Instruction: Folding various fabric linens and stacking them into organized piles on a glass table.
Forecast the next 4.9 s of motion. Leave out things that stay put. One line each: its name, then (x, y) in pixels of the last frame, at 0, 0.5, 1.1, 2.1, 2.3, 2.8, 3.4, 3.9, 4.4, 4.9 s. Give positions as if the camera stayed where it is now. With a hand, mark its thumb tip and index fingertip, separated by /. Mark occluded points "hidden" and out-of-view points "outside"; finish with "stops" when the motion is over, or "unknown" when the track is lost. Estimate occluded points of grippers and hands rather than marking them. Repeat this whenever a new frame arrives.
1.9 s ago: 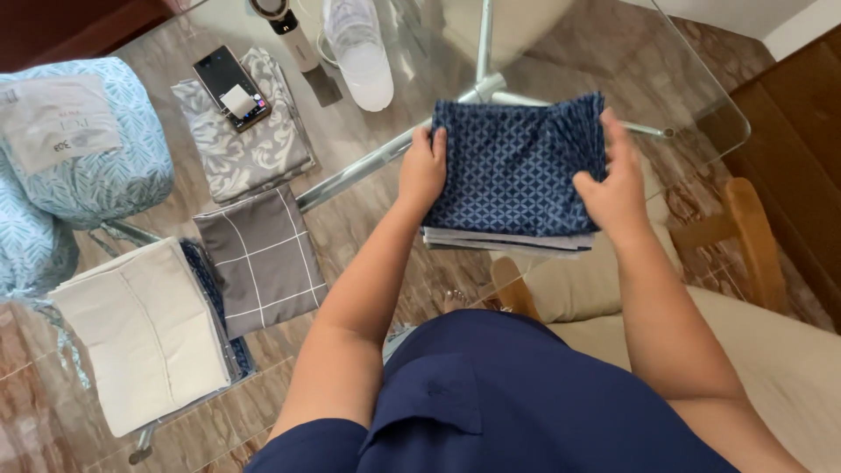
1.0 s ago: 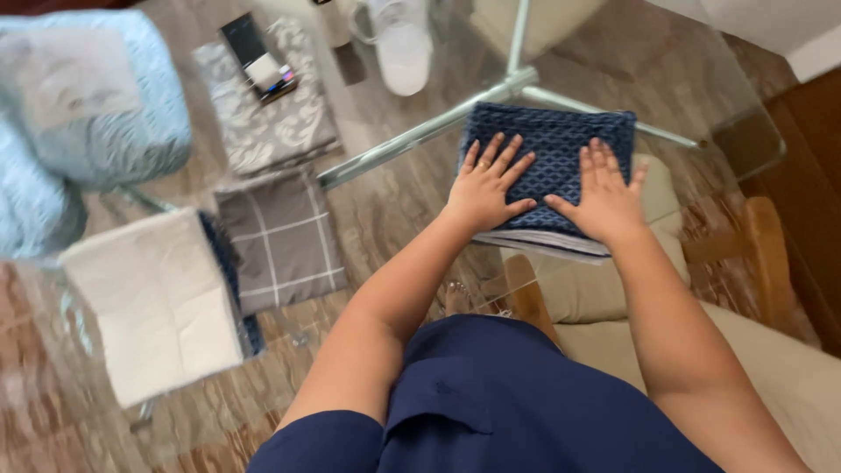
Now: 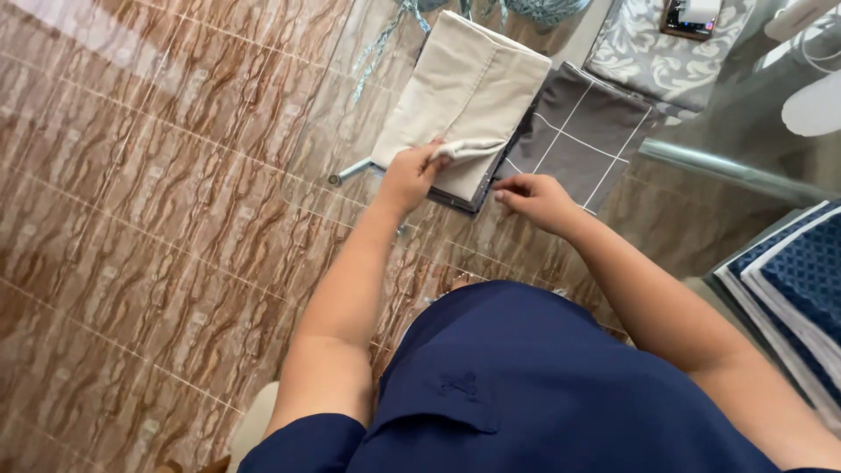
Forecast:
cream folded cloth: (463, 102) (467, 94) (679, 193) (795, 263) (837, 277) outside outside outside outside outside
left hand: (446, 167)/(450, 153) (452, 163)/(461, 148) (535, 181)/(573, 142) (720, 190)/(715, 180) (749, 191)/(748, 188) outside outside outside outside (689, 201)/(701, 162)
right hand: (501, 196)/(496, 188) (499, 189)/(487, 192) (696, 163)/(644, 119) outside outside outside outside outside outside (813, 258)/outside

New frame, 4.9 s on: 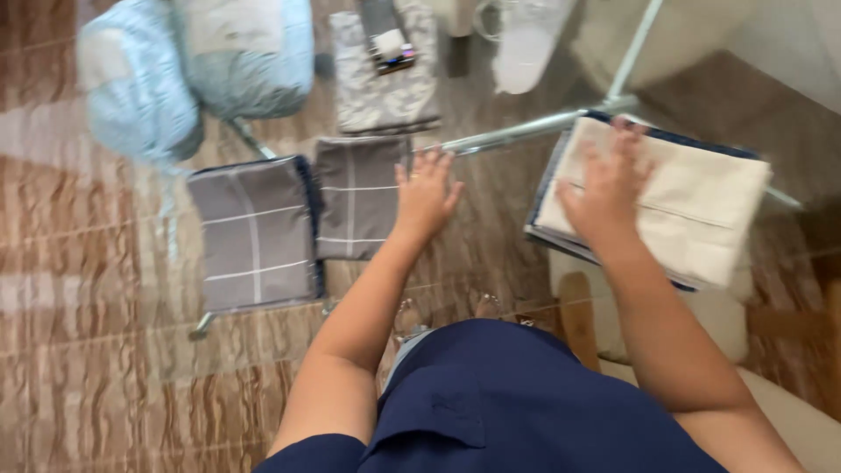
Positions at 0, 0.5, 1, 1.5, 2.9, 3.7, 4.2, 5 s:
gray cloth with white grid: (254, 235) (254, 235) (254, 235) (259, 249) (403, 229) (629, 206) (568, 211) (568, 211)
left hand: (463, 190)/(452, 157) (416, 237)/(396, 205) (335, 254)/(335, 239) (314, 313)/(310, 281) (340, 193)/(352, 191) (570, 153)/(553, 140) (372, 94)/(373, 88) (359, 72)/(354, 51)
right hand: (558, 186)/(585, 144) (405, 235)/(399, 208) (378, 238)/(382, 208) (338, 247)/(342, 230) (506, 214)/(468, 181) (681, 221)/(708, 199) (436, 119)/(431, 89) (391, 100)/(389, 62)

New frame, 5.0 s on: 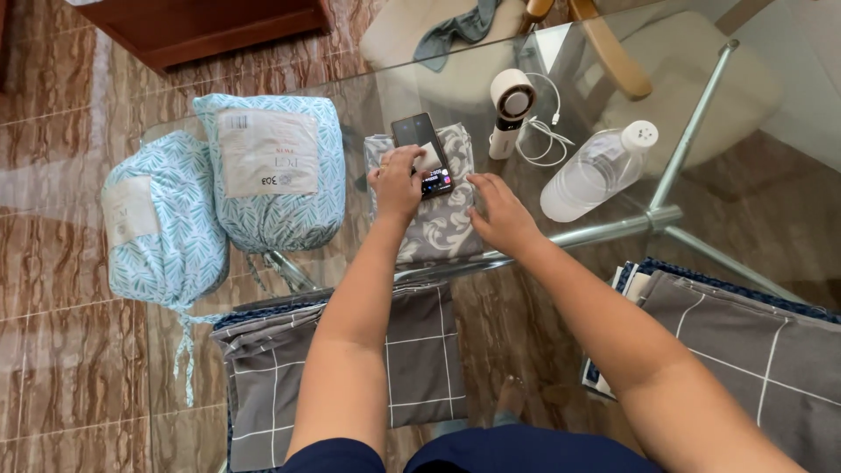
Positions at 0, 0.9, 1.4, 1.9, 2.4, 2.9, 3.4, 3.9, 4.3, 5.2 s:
gray cloth with white grid: (269, 388) (269, 388) (269, 388) (274, 359) (228, 383) (365, 330) (353, 335) (389, 345) (414, 364) (740, 390)
left hand: (425, 173)/(420, 153) (414, 211)/(407, 181) (299, 408)/(284, 398) (290, 392)/(286, 390) (225, 378)/(221, 352) (373, 377)/(378, 373) (367, 390)/(375, 392) (368, 383)/(359, 387) (371, 361)/(349, 349) (650, 335)/(656, 306)
right hand: (471, 212)/(471, 176) (458, 234)/(453, 198) (362, 371)/(341, 354) (335, 400)/(338, 397) (326, 325)/(288, 363) (400, 281)/(399, 272) (388, 283)/(391, 253) (442, 325)/(446, 301) (455, 359)/(473, 351) (809, 406)/outside

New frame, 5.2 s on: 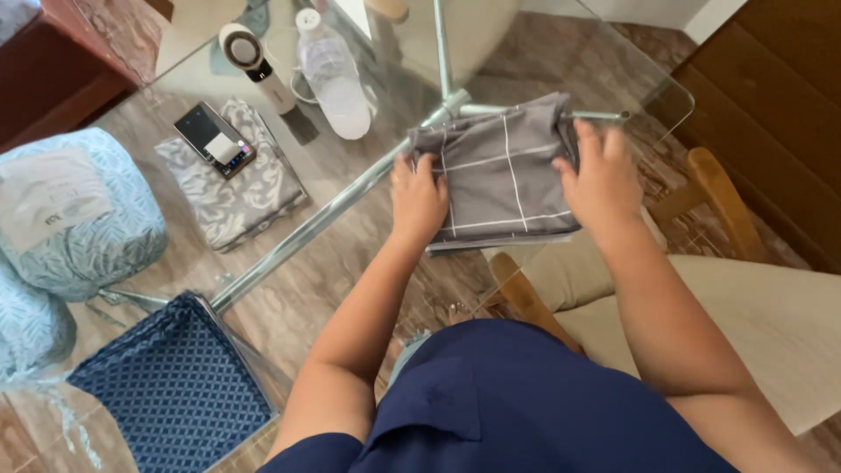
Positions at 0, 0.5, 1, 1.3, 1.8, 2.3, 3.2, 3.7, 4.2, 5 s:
gray cloth with white grid: (499, 175) (524, 150) (520, 156) (520, 156) (520, 156) (520, 156) (520, 156) (520, 156) hidden hidden
navy patterned folded cloth: (171, 388) (171, 388) (171, 388) (171, 388) (171, 388) (209, 371) (275, 343) (392, 324) (540, 156) (547, 165)
left hand: (444, 176)/(434, 151) (544, 157)/(528, 109) (526, 165)/(509, 118) (521, 165)/(506, 119) (240, 351)/(220, 344) (216, 445)/(213, 449) (232, 368)/(216, 359) (343, 334)/(310, 335) (459, 144)/(455, 126) (556, 172)/(511, 113)
right hand: (556, 159)/(575, 119) (558, 134)/(575, 91) (538, 149)/(556, 102) (540, 147)/(557, 102) (368, 215)/(362, 177) (237, 358)/(242, 346) (327, 334)/(327, 313) (455, 268)/(421, 243) (597, 127)/(618, 112) (585, 139)/(600, 115)

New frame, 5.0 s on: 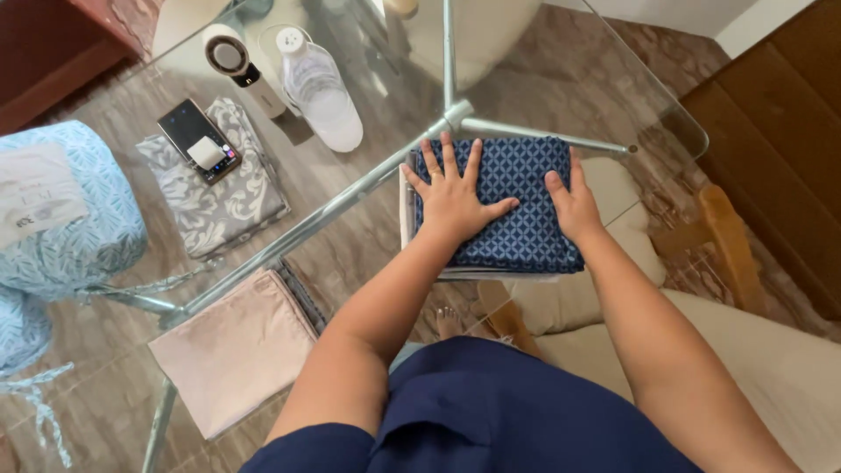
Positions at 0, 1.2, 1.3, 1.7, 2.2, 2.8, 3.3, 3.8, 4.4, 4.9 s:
navy patterned folded cloth: (502, 205) (494, 281) (494, 281) (494, 281) (494, 281) (494, 281) (494, 281) (494, 281) (494, 281) hidden
pale pink folded cloth: (236, 352) (255, 339) (257, 335) (237, 319) (454, 190) (510, 214) (495, 207) stops
plain gray folded cloth: (302, 296) (302, 296) (302, 296) (302, 296) (302, 296) (302, 296) (302, 296) (302, 296) (306, 291) (446, 142)
left hand: (515, 209)/(475, 144) (214, 385)/(192, 382) (216, 378)/(201, 379) (218, 337)/(206, 318) (361, 197)/(359, 151) (472, 173)/(465, 147) (503, 227)/(498, 181) (271, 298)/(235, 286) (229, 348)/(219, 347) (298, 236)/(268, 197)
right hand: (550, 176)/(570, 149) (299, 331)/(314, 285) (299, 329)/(314, 286) (310, 301)/(314, 302) (557, 186)/(555, 128) (549, 167)/(571, 113) (535, 192)/(567, 144) (378, 288)/(362, 267) (349, 319)/(340, 292) (515, 201)/(493, 174)

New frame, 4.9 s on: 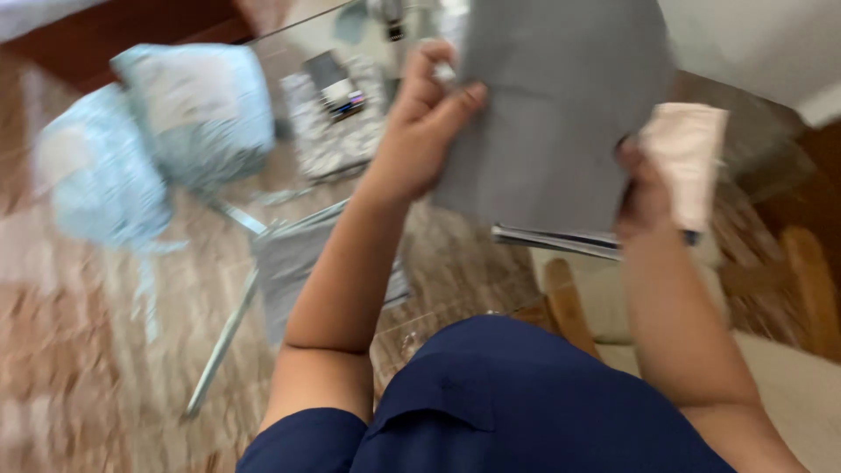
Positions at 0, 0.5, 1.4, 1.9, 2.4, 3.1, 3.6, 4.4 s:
plain gray folded cloth: (552, 112) (612, 169) (605, 160) (605, 160) hidden hidden hidden (598, 189)
plain gray folded cloth: (302, 269) (302, 269) (302, 269) (339, 277) (194, 382) (178, 431) (201, 370) (201, 370)
left hand: (478, 94)/(462, 58) (537, 160)/(529, 141) (480, 189)/(465, 156) (304, 304)/(289, 306) (227, 419)/(180, 446) (234, 442)/(187, 454) (253, 365)/(208, 363) (516, 168)/(506, 156)
right hand: (629, 146)/(603, 132) (672, 182)/(726, 152) (506, 205)/(504, 171) (396, 286)/(381, 244) (238, 379)/(204, 374) (187, 385)/(150, 373) (252, 326)/(227, 305) (618, 204)/(630, 188)

